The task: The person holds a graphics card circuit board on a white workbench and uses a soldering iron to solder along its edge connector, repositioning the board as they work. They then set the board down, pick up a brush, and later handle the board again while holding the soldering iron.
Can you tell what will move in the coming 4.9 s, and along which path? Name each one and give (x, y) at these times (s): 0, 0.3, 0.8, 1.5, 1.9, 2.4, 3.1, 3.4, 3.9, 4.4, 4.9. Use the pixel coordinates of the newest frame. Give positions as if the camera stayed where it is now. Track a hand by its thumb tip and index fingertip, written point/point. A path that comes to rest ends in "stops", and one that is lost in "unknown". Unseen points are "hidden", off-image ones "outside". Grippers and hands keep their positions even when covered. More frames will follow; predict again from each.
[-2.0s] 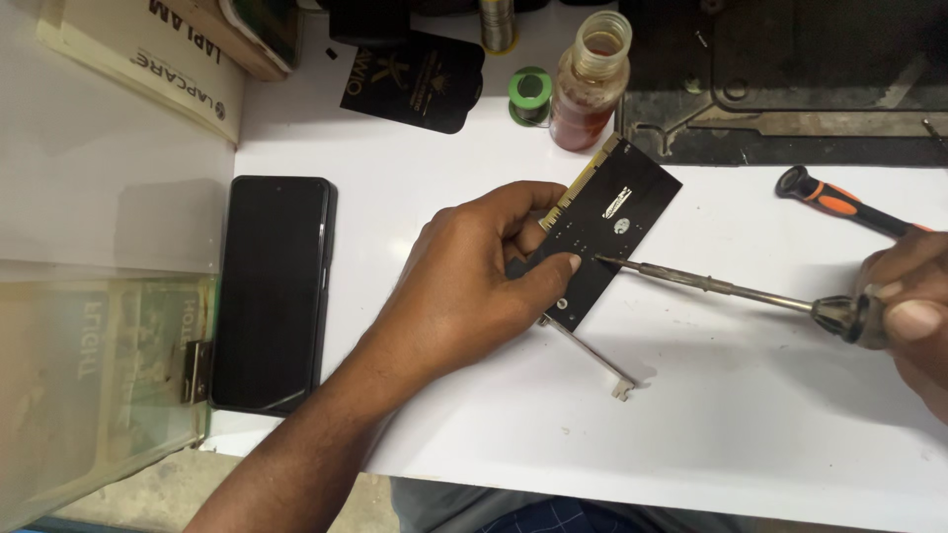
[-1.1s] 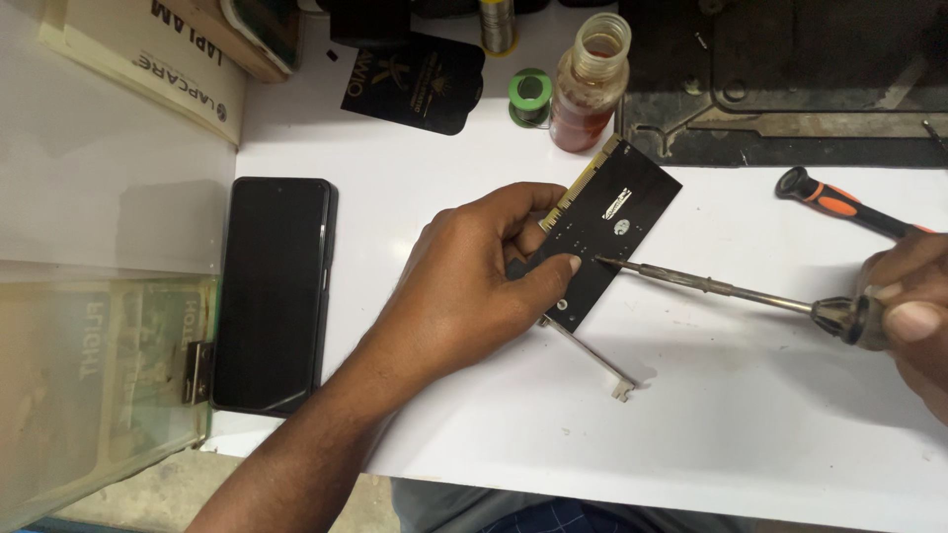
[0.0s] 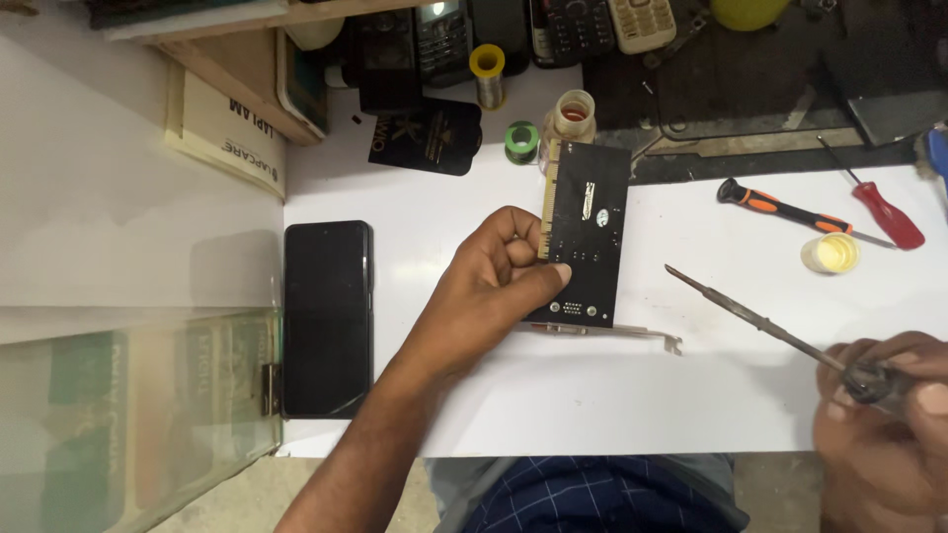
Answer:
black graphics card circuit board: (584, 237) (628, 275) (609, 268) (597, 270) stops
soldering iron: (856, 376) (854, 380) (772, 384) (746, 393) (748, 384) (784, 408) (767, 404) (764, 403) (762, 397) (769, 410) (764, 411)
left hand: (563, 268)/(557, 248) (569, 298)/(583, 263) (574, 314)/(570, 258) (566, 317)/(552, 257) (570, 319)/(560, 265) stops
right hand: (905, 398)/(887, 389) (914, 395)/(885, 387) (822, 394)/(824, 399) (787, 392)/(799, 394) (789, 380)/(806, 397) (823, 419)/(838, 414) (806, 406)/(836, 413) (802, 412)/(827, 422) (799, 406)/(824, 414) (802, 416)/(820, 417) (803, 414)/(818, 410)

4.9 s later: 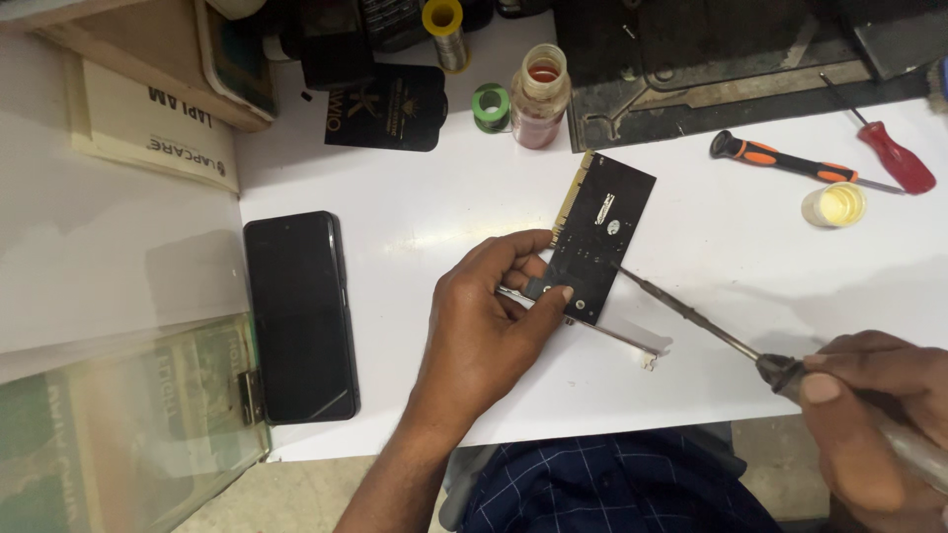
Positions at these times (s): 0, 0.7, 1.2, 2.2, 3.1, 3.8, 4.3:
soldering iron: (773, 369) (778, 356) (772, 339) (790, 364) (748, 375) (749, 390) (742, 400)
left hand: (563, 296)/(551, 238) (563, 295)/(551, 236) (562, 295)/(550, 237) (574, 313)/(539, 220) (575, 302)/(558, 224) (579, 302)/(572, 246) (585, 296)/(576, 262)
right hand: (815, 370)/(829, 365) (823, 370)/(847, 383) (819, 348)/(842, 350) (819, 379)/(825, 382) (788, 385)/(813, 377) (758, 401)/(765, 408) (790, 392)/(795, 388)

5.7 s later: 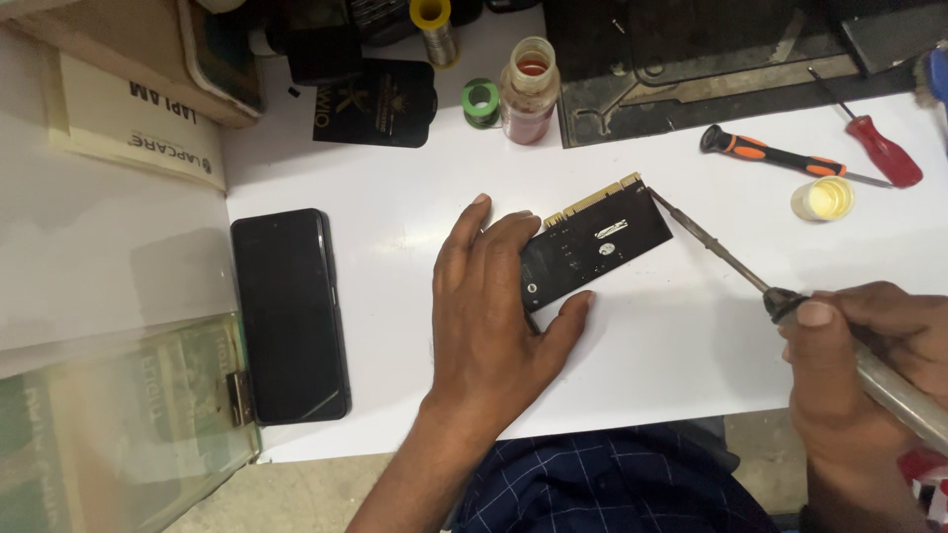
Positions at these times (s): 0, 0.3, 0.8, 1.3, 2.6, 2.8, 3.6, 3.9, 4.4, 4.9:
soldering iron: (779, 303) (772, 302) (775, 309) (774, 304) (765, 308) (767, 315) (812, 323) (792, 315) (771, 316) (774, 327)
left hand: (581, 301)/(532, 223) (578, 295)/(550, 241) (577, 296)/(552, 243) (578, 297)/(554, 244) (577, 297)/(553, 244) (576, 296)/(552, 243) (547, 302)/(535, 228) (605, 281)/(583, 188) (603, 276)/(589, 210) (607, 277)/(589, 209)
right hand: (809, 302)/(805, 316) (804, 295)/(803, 310) (806, 306)/(801, 318) (810, 303)/(806, 321) (793, 311)/(805, 331) (791, 314)/(812, 330) (860, 329)/(847, 341) (845, 313)/(840, 320) (815, 307)/(833, 313) (816, 318)/(838, 328)

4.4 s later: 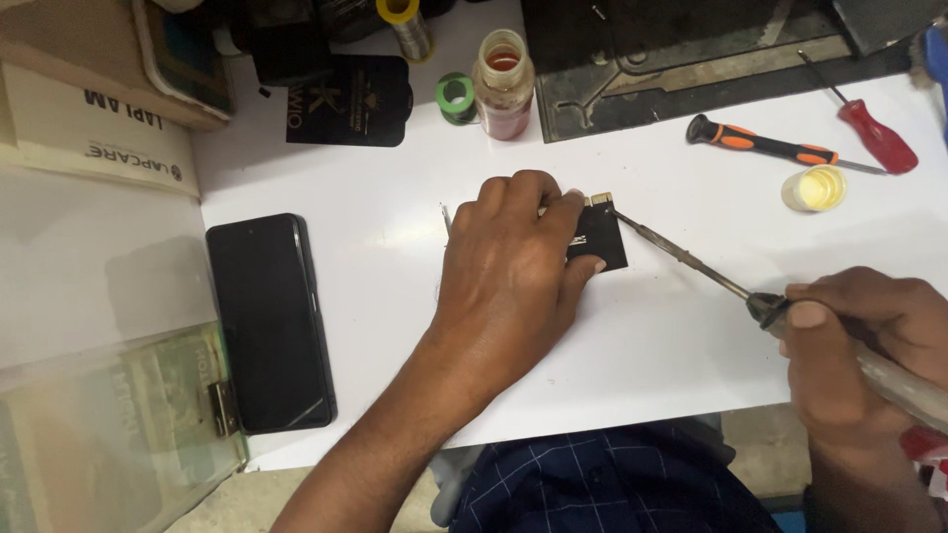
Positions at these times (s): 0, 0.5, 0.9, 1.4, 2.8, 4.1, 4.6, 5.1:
soldering iron: (764, 308) (767, 319) (755, 319) (747, 329) (740, 338) (737, 345) (729, 339) (740, 343)
right hand: (809, 298)/(827, 304) (809, 309)/(833, 319) (793, 318)/(820, 330) (775, 331)/(801, 332) (770, 339)/(793, 353) (754, 347)/(777, 357) (744, 315)/(776, 323) (765, 344)/(800, 360)

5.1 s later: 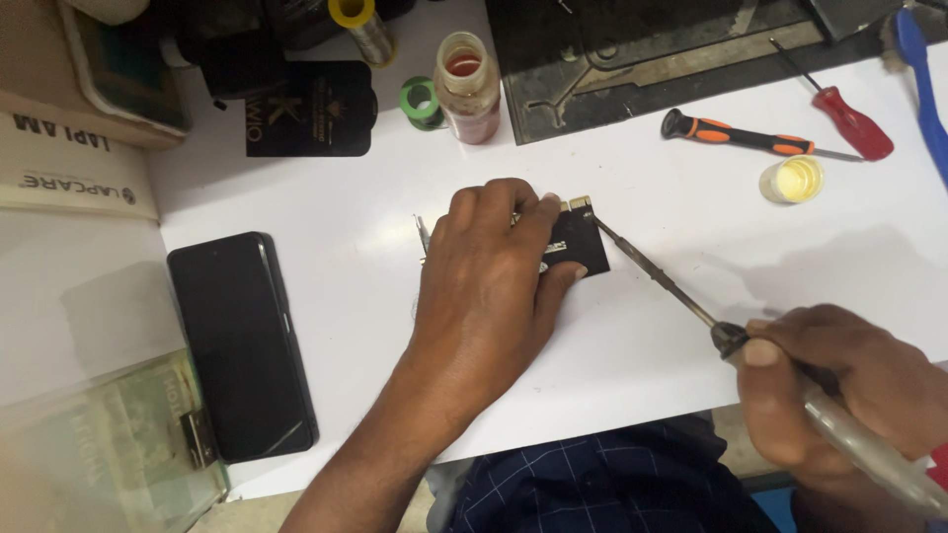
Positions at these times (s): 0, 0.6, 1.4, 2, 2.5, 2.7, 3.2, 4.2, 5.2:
right hand: (753, 338)/(788, 351) (743, 342)/(767, 346) (737, 333)/(758, 334) (745, 346)/(761, 346) (745, 330)/(780, 340) (753, 336)/(788, 345) (745, 329)/(779, 346) (744, 331)/(778, 341) (739, 331)/(763, 326)

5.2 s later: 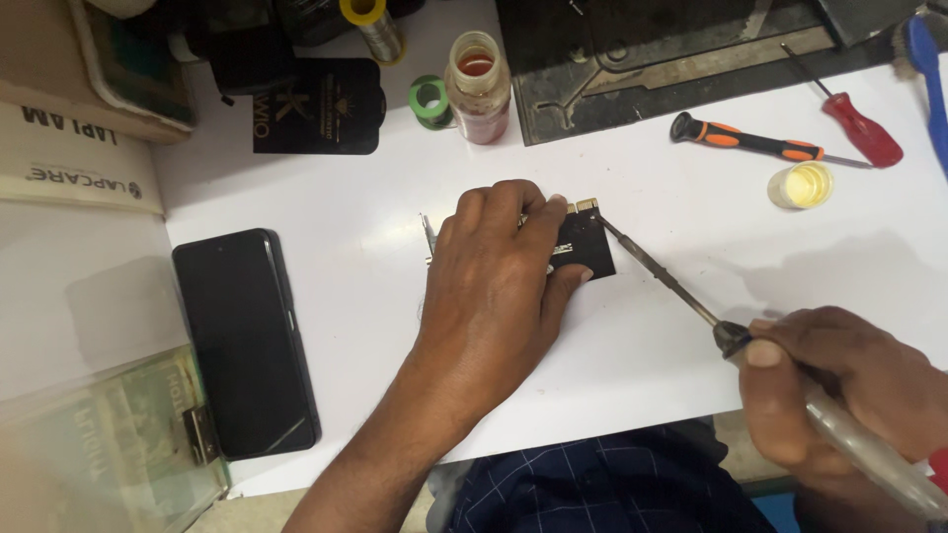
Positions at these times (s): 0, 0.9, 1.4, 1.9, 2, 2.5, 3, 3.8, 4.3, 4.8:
right hand: (744, 336)/(768, 332) (755, 331)/(787, 343) (760, 337)/(786, 346) (757, 342)/(779, 361) (755, 339)/(774, 354) (761, 337)/(785, 343) (762, 338)/(798, 351) (767, 338)/(793, 336) (758, 339)/(789, 344) (782, 336)/(787, 337)

